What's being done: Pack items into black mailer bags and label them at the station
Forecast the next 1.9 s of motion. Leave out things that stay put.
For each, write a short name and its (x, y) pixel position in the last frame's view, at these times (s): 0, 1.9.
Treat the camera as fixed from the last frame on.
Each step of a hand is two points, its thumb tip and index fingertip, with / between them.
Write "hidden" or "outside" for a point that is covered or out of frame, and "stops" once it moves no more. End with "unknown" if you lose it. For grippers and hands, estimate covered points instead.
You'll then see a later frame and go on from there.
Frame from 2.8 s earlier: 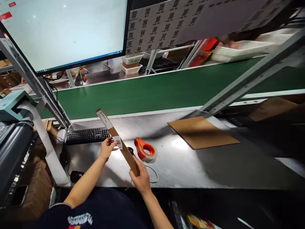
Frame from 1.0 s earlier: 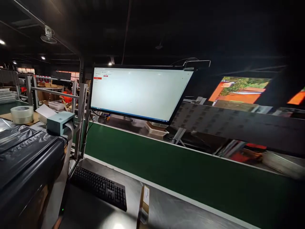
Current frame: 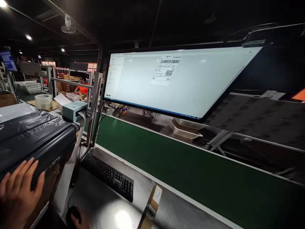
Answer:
left hand: (39, 173)/(35, 164) (43, 167)/(43, 160)

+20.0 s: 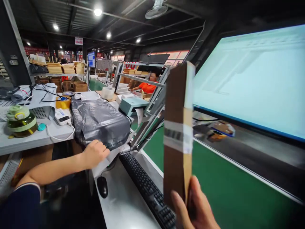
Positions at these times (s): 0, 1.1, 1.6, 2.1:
long narrow cardboard box: (178, 137) (101, 114) (145, 160) (179, 220)
left hand: (104, 151)/(103, 155) (89, 176)/(89, 180) (70, 175)/(65, 164) (64, 177)/(65, 172)
right hand: (171, 191)/(191, 177) (109, 127)/(108, 122) (132, 172)/(138, 164) outside

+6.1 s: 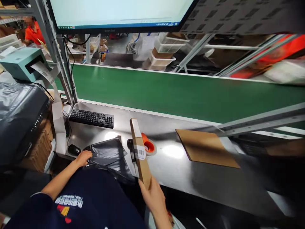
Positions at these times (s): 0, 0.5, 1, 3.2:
long narrow cardboard box: (140, 153) (112, 135) (150, 141) (130, 183)
right hand: (139, 179)/(141, 175) (115, 152)/(116, 150) (132, 164)/(138, 161) (129, 211)/(130, 202)

